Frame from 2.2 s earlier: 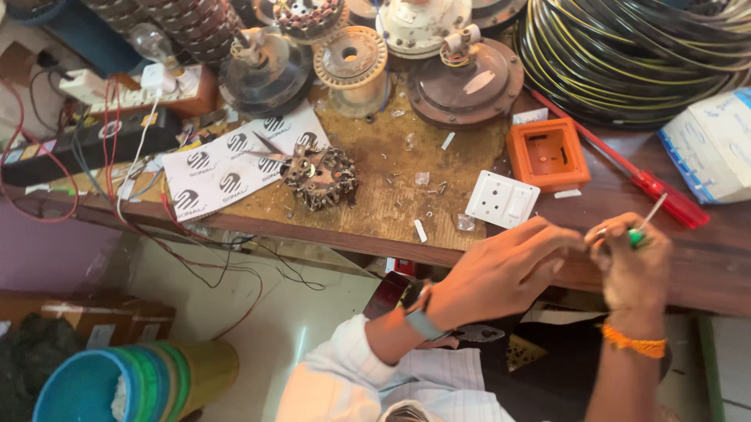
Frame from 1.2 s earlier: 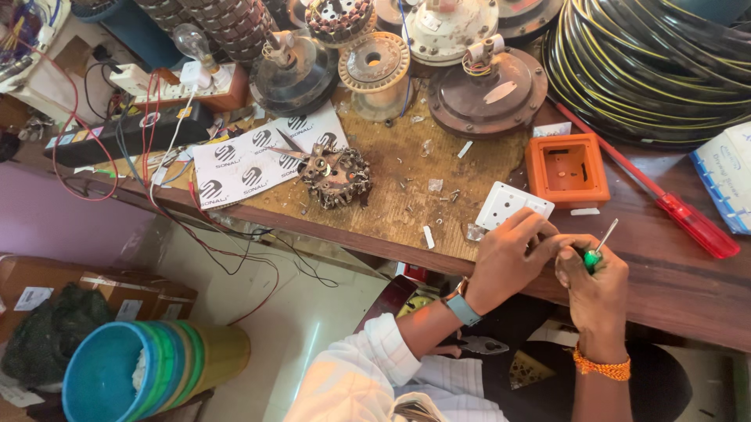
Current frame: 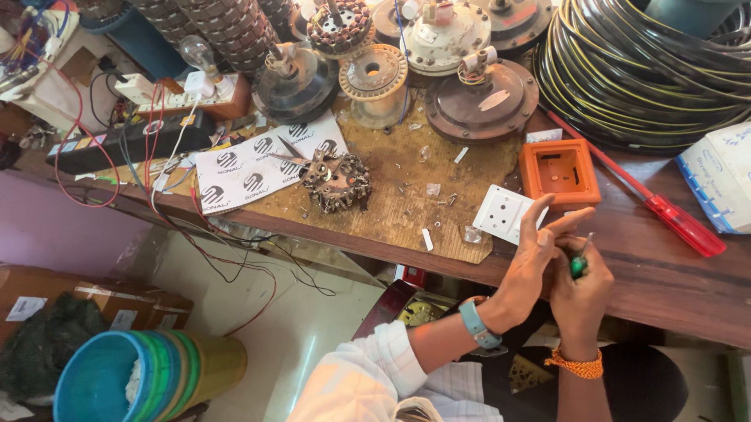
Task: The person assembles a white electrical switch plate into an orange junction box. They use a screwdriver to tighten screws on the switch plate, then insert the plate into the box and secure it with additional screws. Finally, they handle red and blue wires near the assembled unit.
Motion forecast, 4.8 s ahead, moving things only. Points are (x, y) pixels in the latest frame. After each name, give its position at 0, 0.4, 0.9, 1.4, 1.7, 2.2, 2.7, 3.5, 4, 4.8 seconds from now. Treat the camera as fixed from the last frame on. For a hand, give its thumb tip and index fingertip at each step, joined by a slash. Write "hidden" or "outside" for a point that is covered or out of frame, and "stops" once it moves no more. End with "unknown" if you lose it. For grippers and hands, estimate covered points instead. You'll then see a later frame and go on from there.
green-handled screwdriver: (578, 265) (596, 264) (591, 247) (577, 250) (582, 251) (571, 247) (569, 256) (575, 257) (566, 253) (580, 253)
small metal screw: hidden (562, 245) hidden hidden hidden hidden hidden (546, 243) (538, 238) (551, 234)
left hand: (544, 235)/(565, 208) (559, 264)/(537, 210) (554, 261)/(542, 207) (540, 245)/(556, 232) (539, 250)/(556, 231) (545, 234)/(543, 216) (529, 254)/(536, 237) (504, 217)/(505, 213) (467, 183)/(448, 184) (515, 224)/(526, 208)
right hand: (558, 246)/(561, 240) (559, 248)/(561, 245) (563, 238)/(560, 234) (553, 244)/(544, 240) (559, 239)/(551, 239) (547, 240)/(545, 246) (544, 239)/(546, 250) (553, 243)/(551, 247) (542, 236)/(548, 246) (559, 233)/(557, 244)

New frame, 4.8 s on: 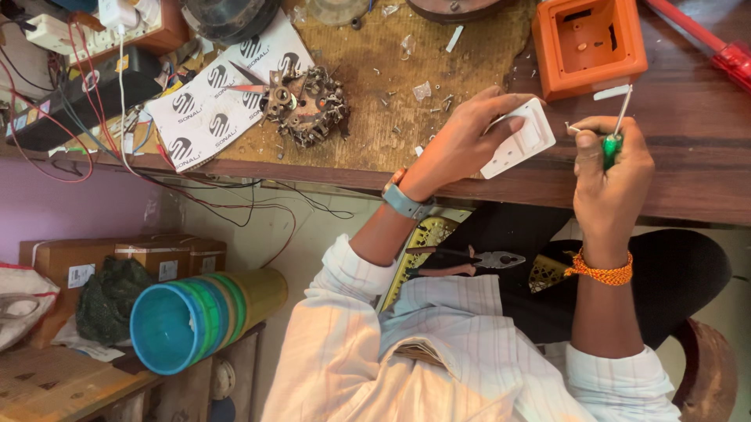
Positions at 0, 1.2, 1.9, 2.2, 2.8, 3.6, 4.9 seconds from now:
white switch plate: (516, 138) (524, 142) (525, 151) (521, 147) (509, 149) (507, 149) (428, 134)
green-handled screwdriver: (613, 145) (581, 147) (570, 133) (573, 153) (599, 143) (575, 148) (587, 139)
small metal screw: (571, 128) (547, 136) hidden hidden hidden hidden hidden
left hand: (523, 122)/(536, 96) (535, 142)/(537, 108) (545, 153)/(546, 119) (545, 146)/(548, 118) (533, 141)/(537, 115) (528, 140)/(528, 110) (416, 112)/(437, 92)
right hand: (581, 127)/(580, 137) (538, 132)/(560, 143) (554, 138)/(576, 137) (552, 129)/(576, 133) (541, 143)/(586, 125) (535, 139)/(559, 135) (552, 123)/(556, 132)

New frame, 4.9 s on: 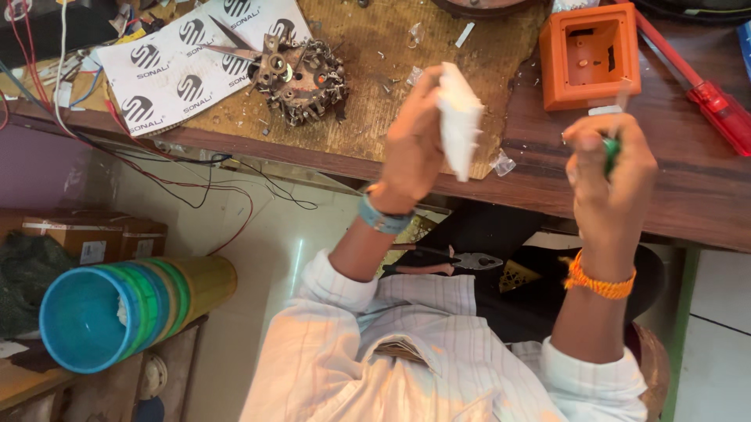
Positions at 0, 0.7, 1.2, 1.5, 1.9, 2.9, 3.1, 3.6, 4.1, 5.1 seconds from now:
white switch plate: (460, 121) (383, 131) (415, 137) (482, 139) (499, 147) (502, 150) (499, 149) (500, 150) (499, 151) (544, 161)
green-handled screwdriver: (611, 149) (445, 71) (495, 69) (562, 107) (564, 116) (575, 137) (569, 142) (568, 145) (561, 145) (726, 157)
left hand: (434, 96)/(457, 79) (382, 108)/(405, 81) (410, 113)/(436, 96) (484, 115)/(512, 117) (502, 129)/(526, 130) (502, 134)/(531, 133) (499, 131)/(527, 121) (499, 128)/(530, 131) (502, 131)/(535, 132) (528, 132)/(551, 110)
right hand: (587, 128)/(573, 138) (454, 67)/(452, 65) (472, 75)/(467, 62) (523, 108)/(524, 97) (532, 117)/(536, 106) (550, 123)/(533, 108) (557, 136)/(533, 122) (564, 138)/(542, 117) (558, 132)/(536, 117) (703, 148)/(699, 144)

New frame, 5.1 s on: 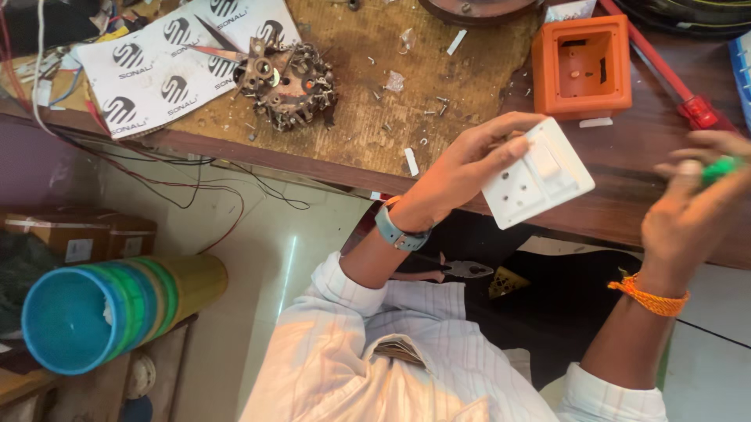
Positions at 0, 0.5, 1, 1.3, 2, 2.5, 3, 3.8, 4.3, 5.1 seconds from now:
white switch plate: (536, 173) (515, 153) (518, 149) (520, 150) (518, 156) (517, 156) (515, 156) stops
green-handled screwdriver: (718, 170) (723, 165) (624, 173) (618, 178) (624, 166) (602, 157) (596, 161) (577, 155) (579, 156) (583, 166)
left hand: (521, 145)/(544, 122) (519, 133)/(519, 116) (519, 130)/(518, 117) (519, 152)/(521, 120) (521, 152)/(512, 122) (522, 153)/(511, 124) (518, 149)/(511, 125) (511, 152)/(505, 130) (514, 148)/(508, 124) (515, 154)/(508, 130)
right hand: (696, 160)/(692, 155) (727, 186)/(704, 202) (607, 183)/(689, 169) (588, 180)/(669, 159) (597, 166)/(672, 143) (569, 149)/(631, 135) (570, 156)/(623, 144) (563, 150)/(608, 131) (554, 152)/(591, 132) (558, 158)/(605, 141)

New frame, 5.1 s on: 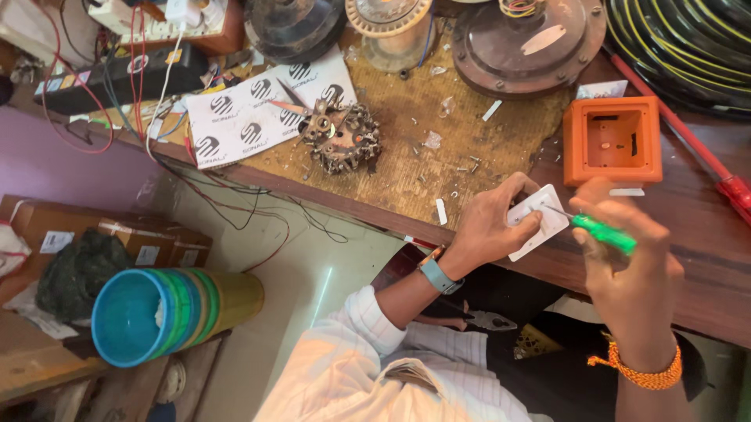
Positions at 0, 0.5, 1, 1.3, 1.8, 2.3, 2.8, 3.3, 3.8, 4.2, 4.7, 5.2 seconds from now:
white switch plate: (537, 220) (536, 218) (547, 225) (544, 208) (554, 199) (543, 197) (548, 196) (535, 180) (556, 165) (564, 163) (555, 171) (555, 171)
green-handled screwdriver: (596, 230) (587, 224) (613, 231) (694, 232) hidden hidden hidden (652, 245) hidden hidden hidden (692, 231)
small metal screw: (584, 208) (584, 208) (584, 208) (584, 208) (594, 207) (602, 215) hidden hidden hidden hidden hidden (651, 217)
left hand: (538, 214)/(533, 192) (545, 215)/(528, 189) (550, 221)/(542, 198) (547, 204)/(537, 180) (526, 191)/(502, 150) (520, 192)/(521, 181) (520, 190)/(521, 187) (522, 211)/(537, 194) (517, 196)/(558, 192) (530, 199)/(550, 196) outside (645, 111)/(680, 76)
right hand: (573, 220)/(615, 208) (573, 224)/(606, 208) (590, 207)/(647, 187) (678, 231)/(689, 225) (602, 210)/(609, 199) (621, 206)/(616, 213) (599, 214)/(611, 223) (635, 221)/(635, 222) (648, 230)/(647, 225) (651, 230)/(649, 228) (667, 226)/(668, 222) (659, 217)/(679, 196)

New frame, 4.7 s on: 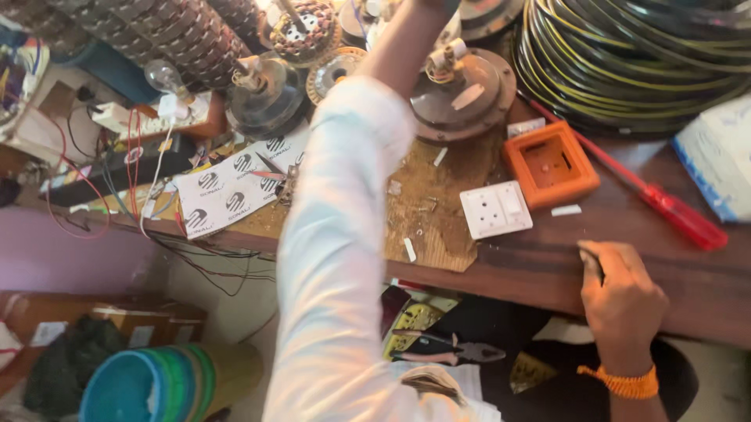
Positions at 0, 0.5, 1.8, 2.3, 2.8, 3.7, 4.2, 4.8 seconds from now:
green-handled screwdriver: hidden (606, 240) (572, 279) (575, 281) (575, 284) (578, 281) (573, 281) (574, 288)
small metal screw: hidden (573, 233) hidden hidden (556, 234) (564, 237) hidden hidden
left hand: (486, 58)/(502, 25) (533, 150)/(549, 120) (539, 241)/(552, 229) (545, 235)/(547, 228) (545, 231)/(547, 226) (546, 243)/(552, 232) (545, 241)/(550, 224) (545, 238)/(541, 225)
right hand: (584, 239)/(585, 236) (578, 232)/(588, 212) (567, 230)/(547, 248) (559, 234)/(550, 239) (566, 230)/(550, 234) (572, 230)/(555, 244) (561, 229)/(550, 242) (561, 235)/(552, 241)

